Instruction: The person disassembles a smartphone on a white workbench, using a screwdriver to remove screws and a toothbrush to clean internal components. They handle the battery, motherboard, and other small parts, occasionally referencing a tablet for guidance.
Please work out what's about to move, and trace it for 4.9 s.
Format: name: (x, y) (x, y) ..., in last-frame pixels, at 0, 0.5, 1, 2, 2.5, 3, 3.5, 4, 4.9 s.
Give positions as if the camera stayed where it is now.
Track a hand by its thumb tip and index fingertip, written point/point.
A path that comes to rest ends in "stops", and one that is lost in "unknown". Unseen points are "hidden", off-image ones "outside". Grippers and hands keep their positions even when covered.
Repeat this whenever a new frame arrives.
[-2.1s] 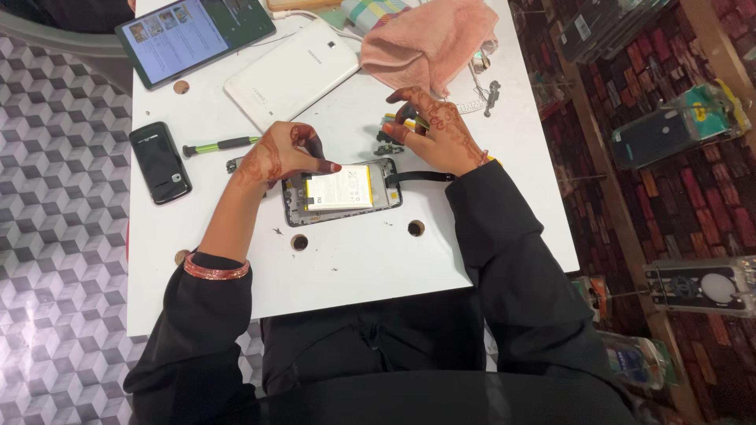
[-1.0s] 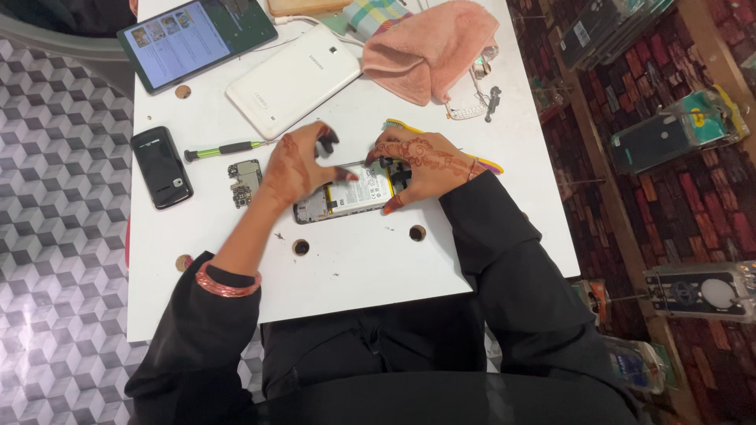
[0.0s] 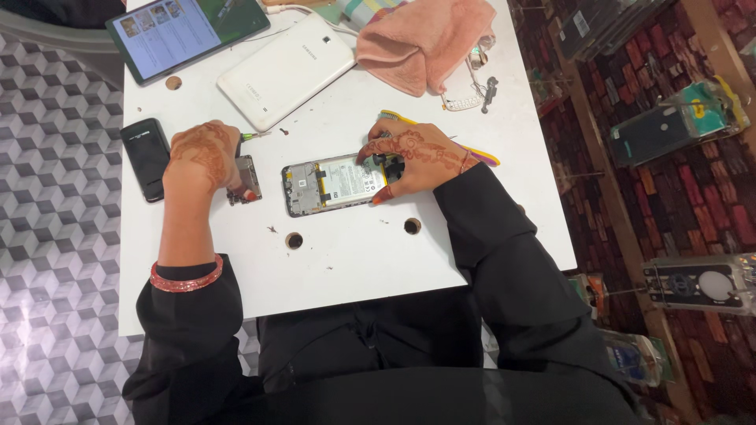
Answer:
phone motherboard with metal shields: (242, 179) (272, 174) (298, 190) (293, 193) (290, 193) (291, 185) (288, 159) (308, 166) (300, 159)
green and black screwdriver: (391, 165) (391, 165) (336, 172) hidden hidden hidden hidden (335, 154) (344, 192)
left hand: (234, 183)/(226, 153) (275, 163)/(272, 140) (287, 212)/(297, 169) (293, 220)/(306, 143) (275, 165)/(294, 127) (298, 164)/(289, 113) (282, 140)/(274, 95) (295, 147)/(292, 105) (296, 154)/(296, 129)
right hand: (376, 208)/(361, 166) (376, 208)/(361, 163) (329, 179)/(330, 165) (339, 176)/(321, 162) (338, 178)/(319, 164) (336, 180)/(318, 168) (324, 176)/(316, 153) (325, 163)/(324, 133) (335, 187)/(334, 185)

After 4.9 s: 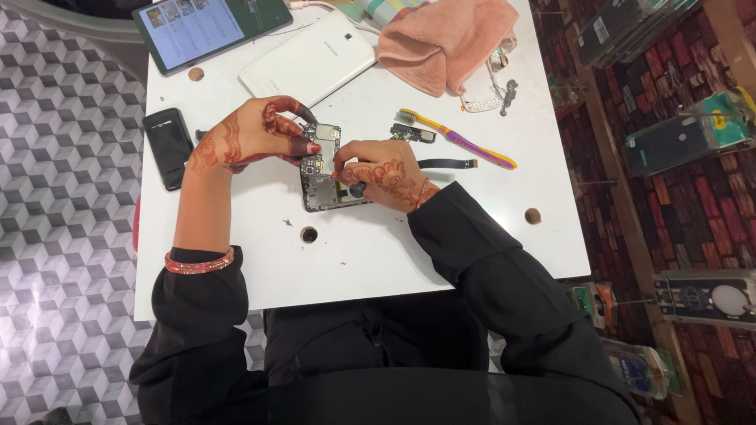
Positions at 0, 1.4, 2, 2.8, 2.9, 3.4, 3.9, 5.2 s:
phone motherboard with metal shields: (320, 150) (320, 148) (303, 156) (315, 183) stops
green and black screwdriver: (356, 188) (356, 185) (349, 169) (347, 169) (348, 171) (349, 172) (350, 168) (349, 179)
left hand: (310, 148)/(311, 124) (305, 148)/(310, 121) (291, 153)/(293, 125) (308, 166)/(295, 162) (308, 168)/(293, 162) (307, 191)/(287, 167) (313, 186)/(289, 162) (316, 179)/(290, 159)
right hand: (347, 183)/(347, 180) (339, 179)/(343, 175) (341, 178)/(333, 168) (343, 175)/(333, 163) (342, 177)/(333, 164) (348, 182)/(331, 167) (343, 176)/(332, 162) (345, 185)/(331, 175)

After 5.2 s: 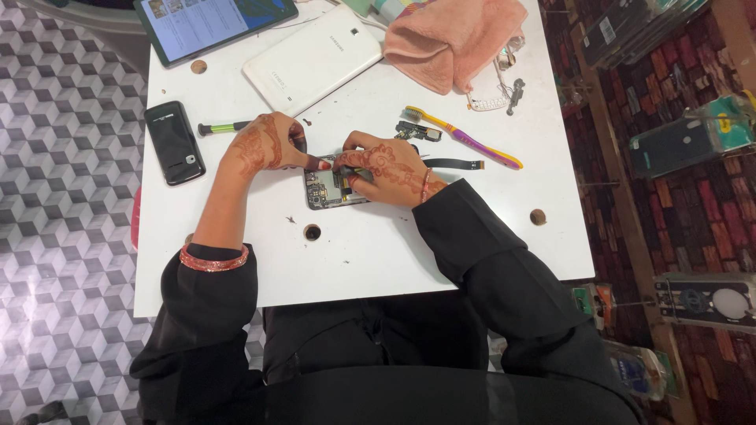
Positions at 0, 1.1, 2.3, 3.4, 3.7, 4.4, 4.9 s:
white phone battery with yellow edges: hidden (372, 168) (372, 188) hidden hidden hidden hidden
green and black screwdriver: (357, 174) hidden (374, 170) (365, 182) (364, 184) (361, 191) (363, 192)
left hand: (322, 173)/(296, 153) (324, 174)/(299, 150) (327, 175)/(301, 149) (328, 173)/(318, 153) (328, 174)/(317, 154) (323, 170)/(308, 136) (326, 182)/(313, 149)
right hand: (352, 180)/(338, 169) (349, 189)/(337, 175) (361, 187)/(357, 175) (351, 223)/(345, 188) (348, 226)/(338, 190) (347, 212)/(334, 186) (347, 215)/(334, 193)

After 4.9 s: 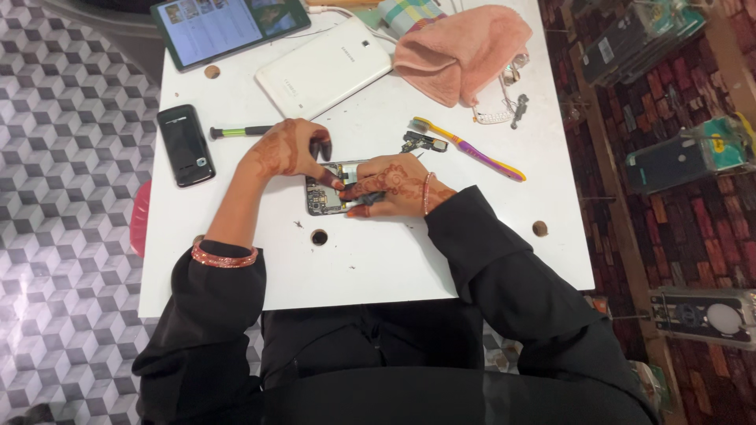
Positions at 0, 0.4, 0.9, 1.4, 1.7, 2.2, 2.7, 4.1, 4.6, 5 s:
green and black screwdriver: (371, 197) (370, 195) (366, 191) (371, 184) (404, 163) (400, 177) (386, 182) (377, 188) (363, 196) (363, 194)
right hand: (355, 220)/(343, 197) (351, 214)/(345, 190) (359, 197)/(341, 185) (379, 188)/(343, 177) (411, 167)/(380, 157) (400, 188)/(377, 180) (383, 190)/(363, 182) (372, 196)/(354, 184) (365, 203)/(343, 187) (358, 200)/(342, 187)

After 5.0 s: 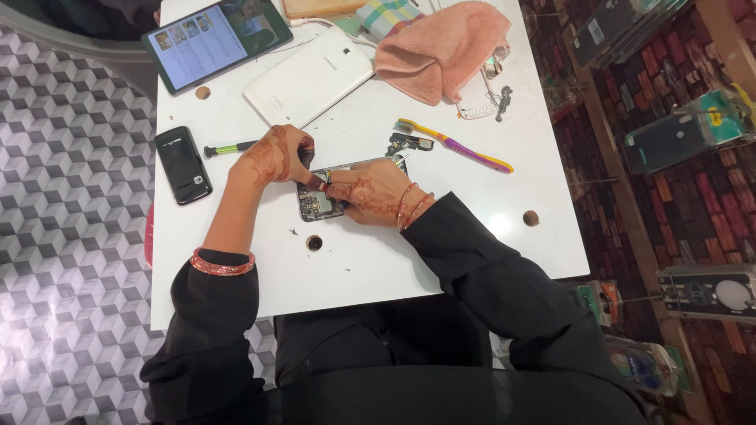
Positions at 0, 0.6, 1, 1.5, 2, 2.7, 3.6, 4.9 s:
opened smartphone chassis: (353, 188) (356, 186) (356, 187) (354, 186) (355, 187) (353, 187) (343, 192) (332, 194)
white phone battery with yellow edges: hidden hidden (367, 182) (365, 181) (365, 182) (362, 184) (354, 189) (346, 190)
phone motherboard with metal shields: (314, 198) (317, 196) (315, 197) (313, 198) (314, 199) (315, 198) (304, 205) (296, 211)
green and black screwdriver: (351, 199) (351, 195) (339, 214) (332, 225) (332, 229) (470, 100) (407, 142) (401, 140)
left hand: (319, 192)/(300, 166) (320, 190)/(302, 165) (320, 185)/(300, 166) (320, 185)/(299, 165) (321, 186)/(299, 166) (325, 194)/(303, 169) (336, 204)/(334, 155) (352, 223)/(363, 157)
right hand: (347, 204)/(330, 193) (354, 205)/(329, 190) (331, 230)/(335, 193) (328, 220)/(341, 204) (328, 220)/(341, 207) (444, 87)/(451, 92) (403, 150)/(399, 136) (396, 151)/(379, 138)

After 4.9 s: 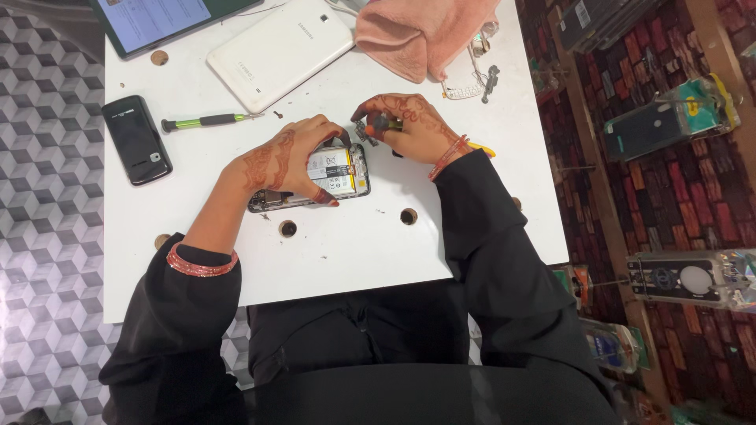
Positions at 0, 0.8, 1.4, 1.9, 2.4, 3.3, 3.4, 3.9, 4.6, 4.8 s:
small charging circuit board: (361, 130) (358, 147) (359, 153) (358, 155) (358, 158) stops
green and black screwdriver: (383, 122) (393, 124) (383, 133) (380, 137) (377, 137) (375, 137) stops
right hand: (377, 133)/(359, 119) (371, 143)/(376, 133) (372, 146)/(363, 139) (368, 149)/(361, 138) (360, 153)/(360, 140) (362, 179)/(359, 145) (362, 180)/(361, 145) (364, 183)/(359, 140) (359, 162)/(358, 138) (359, 162)/(360, 138)

